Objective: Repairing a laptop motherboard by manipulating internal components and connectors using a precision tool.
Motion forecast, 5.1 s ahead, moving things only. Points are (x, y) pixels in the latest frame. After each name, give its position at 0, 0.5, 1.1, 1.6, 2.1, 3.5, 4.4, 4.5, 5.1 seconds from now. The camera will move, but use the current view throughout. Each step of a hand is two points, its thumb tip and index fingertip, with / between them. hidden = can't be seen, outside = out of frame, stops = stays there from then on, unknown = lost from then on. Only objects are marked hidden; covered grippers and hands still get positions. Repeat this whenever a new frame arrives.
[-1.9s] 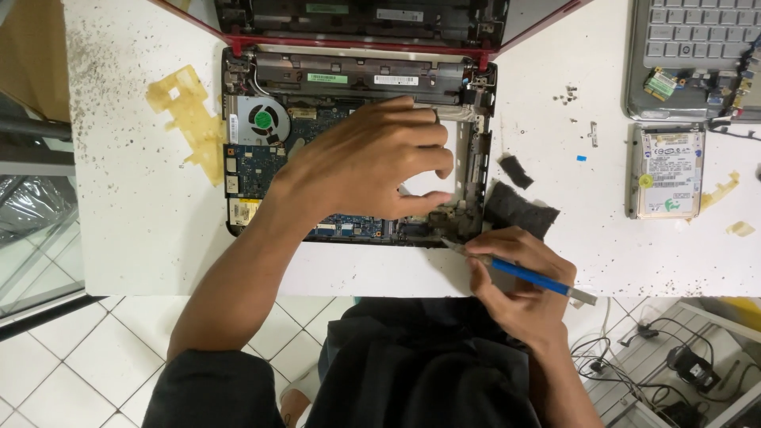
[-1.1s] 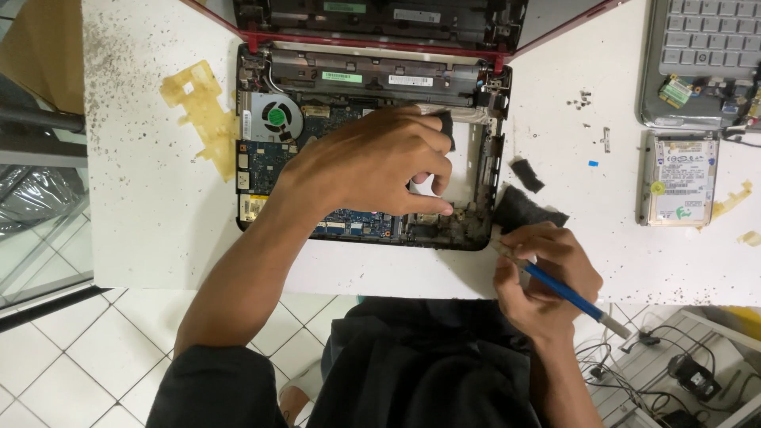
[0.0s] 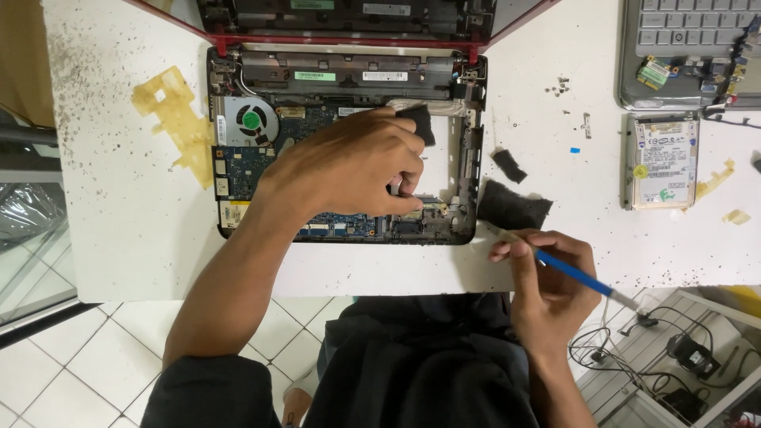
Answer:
blue-handled precision screwdriver: (564, 267) (546, 324) (490, 311) (489, 293) (482, 284) (477, 278) (473, 287) (476, 277) (461, 253)
right hand: (517, 243)/(529, 241) (508, 294)/(512, 293) (456, 282)/(461, 275) (452, 268)/(456, 263) (435, 264)/(436, 260) (435, 251)/(428, 254) (431, 253)/(427, 258) (430, 248)/(424, 252) (428, 246)/(418, 248)

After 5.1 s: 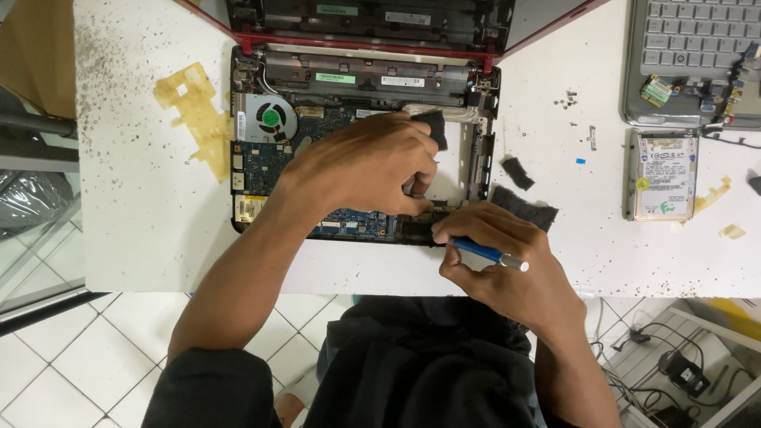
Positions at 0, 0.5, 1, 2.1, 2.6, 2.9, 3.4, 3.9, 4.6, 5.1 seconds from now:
blue-handled precision screwdriver: (478, 250) (479, 253) (491, 270) (475, 292) (476, 290) (478, 290) (478, 289) (472, 277) (537, 226) (523, 209)
right hand: (446, 243)/(436, 243) (444, 247)/(429, 245) (441, 250)/(441, 251) (436, 257)/(434, 259) (439, 259)/(435, 256) (438, 257)/(435, 258) (434, 256)/(435, 256) (429, 250)/(422, 254) (506, 218)/(495, 215) (487, 208)/(485, 210)

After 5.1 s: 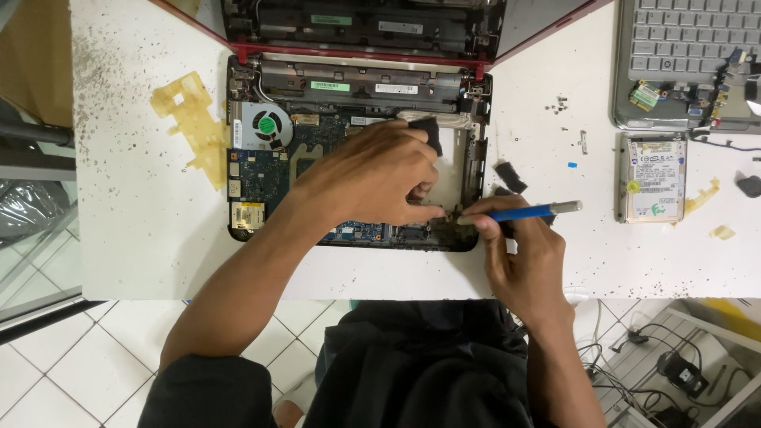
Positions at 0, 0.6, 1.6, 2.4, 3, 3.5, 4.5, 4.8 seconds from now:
blue-handled precision screwdriver: (514, 214) (498, 222) (480, 224) (472, 225) (461, 226) (474, 228) (503, 231) (522, 250)
left hand: (426, 213)/(399, 205) (432, 212)/(402, 205) (432, 218)/(397, 209) (432, 223)/(394, 205) (431, 222)/(391, 206) (434, 225)/(391, 208) (435, 221)/(413, 199) (435, 226)/(426, 220)
right hand: (479, 214)/(477, 215) (462, 221)/(463, 222) (468, 232)/(457, 207) (502, 222)/(498, 202) (540, 232)/(473, 209) (471, 229)/(495, 233) (511, 242)/(507, 220) (517, 260)/(521, 241)

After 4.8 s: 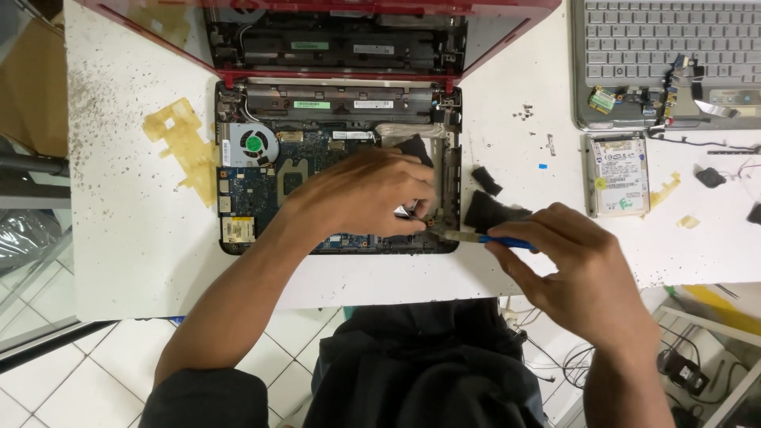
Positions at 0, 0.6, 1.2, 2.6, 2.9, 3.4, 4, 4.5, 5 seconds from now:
blue-handled precision screwdriver: (495, 240) (486, 236) (489, 240) (649, 262) (638, 272) (532, 271) (464, 229) (454, 230) (412, 243)
left hand: (416, 226)/(408, 221) (411, 218)/(405, 220) (413, 219)/(407, 220) (527, 151)/(537, 146) (521, 129)/(543, 119) (445, 208)/(451, 198) (395, 216)/(389, 210) (390, 216)/(385, 210) (390, 225)/(394, 211)
right hand: (491, 251)/(492, 232) (479, 239)/(482, 229) (481, 245)/(484, 235) (650, 272)/(657, 262) (635, 284)/(644, 270) (522, 283)/(535, 267) (455, 226)/(457, 221) (446, 230)/(448, 226) (394, 246)/(388, 235)

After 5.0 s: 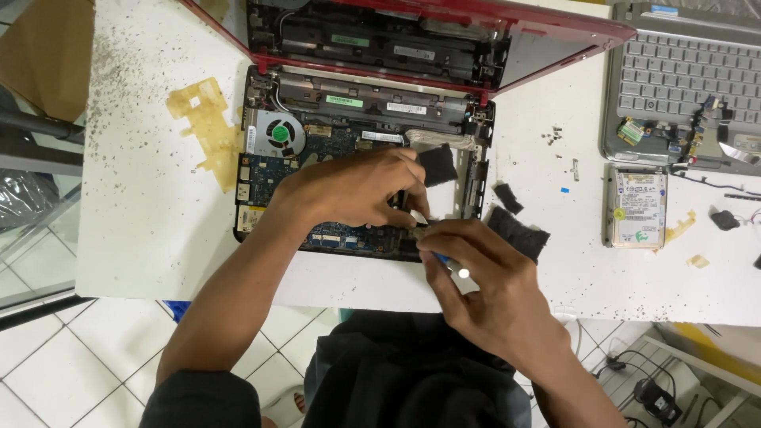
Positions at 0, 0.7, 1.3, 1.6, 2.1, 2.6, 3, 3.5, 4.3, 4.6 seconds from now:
blue-handled precision screwdriver: (444, 258) (439, 240) (434, 244) (445, 241) (412, 244) (417, 233) hidden hidden hidden (440, 240)
left hand: (414, 234)/(418, 220) (376, 202)/(419, 219) (384, 208)/(419, 223) (395, 219)/(421, 224) (402, 232)/(417, 220) (415, 233)/(398, 225) (411, 223)/(400, 232) (412, 221)/(405, 227) (412, 223)/(405, 225) (409, 227)/(404, 227)
right hand: (425, 260)/(420, 248) (421, 247)/(455, 277) (439, 252)/(432, 241) (436, 247)/(430, 249) (415, 250)/(421, 239) (407, 247)/(425, 229) (458, 260)/(434, 259) (479, 263)/(409, 250) (455, 252)/(431, 254) (447, 260)/(439, 244)

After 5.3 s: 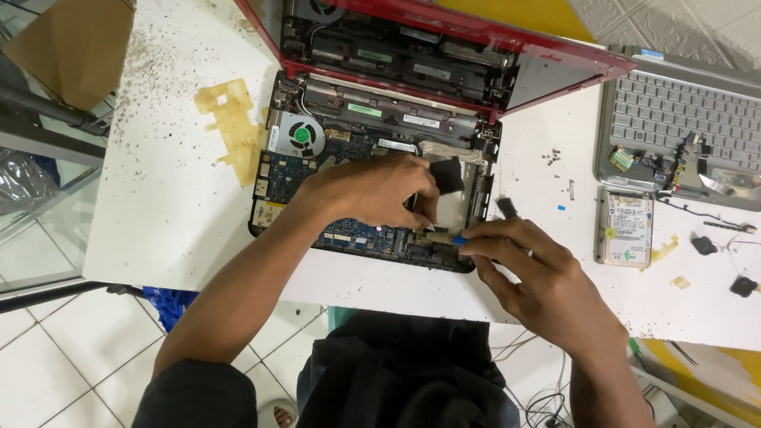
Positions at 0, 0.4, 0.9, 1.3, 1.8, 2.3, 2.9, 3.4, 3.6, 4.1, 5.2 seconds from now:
blue-handled precision screwdriver: (466, 241) (492, 246) (514, 244) (595, 275) (638, 306) (645, 318) (625, 300) (592, 289) (591, 291) (628, 290) (643, 273)
small circuit board with white ribbon cable: (427, 239) (427, 239) (427, 239) (427, 239) (427, 239) (427, 239) (430, 234) (435, 227) (441, 220) (514, 238) (511, 238)
left hand: (424, 227)/(420, 226) (423, 233)/(434, 224) (446, 237)/(442, 231) (453, 222)/(450, 222) (548, 194)/(535, 194) (573, 169)/(559, 170) (446, 245)/(440, 225) (450, 237)/(439, 236) (456, 236)/(449, 233) (544, 262)/(544, 244) (550, 249)/(559, 225)
right hand: (474, 263)/(464, 249) (498, 266)/(493, 256) (523, 263)/(519, 257) (599, 284)/(605, 279) (650, 318)/(656, 318) (655, 329)/(666, 330) (633, 305)/(641, 306) (602, 299)/(608, 298) (601, 301)/(605, 297) (623, 301)/(635, 320) (643, 280)/(624, 265)

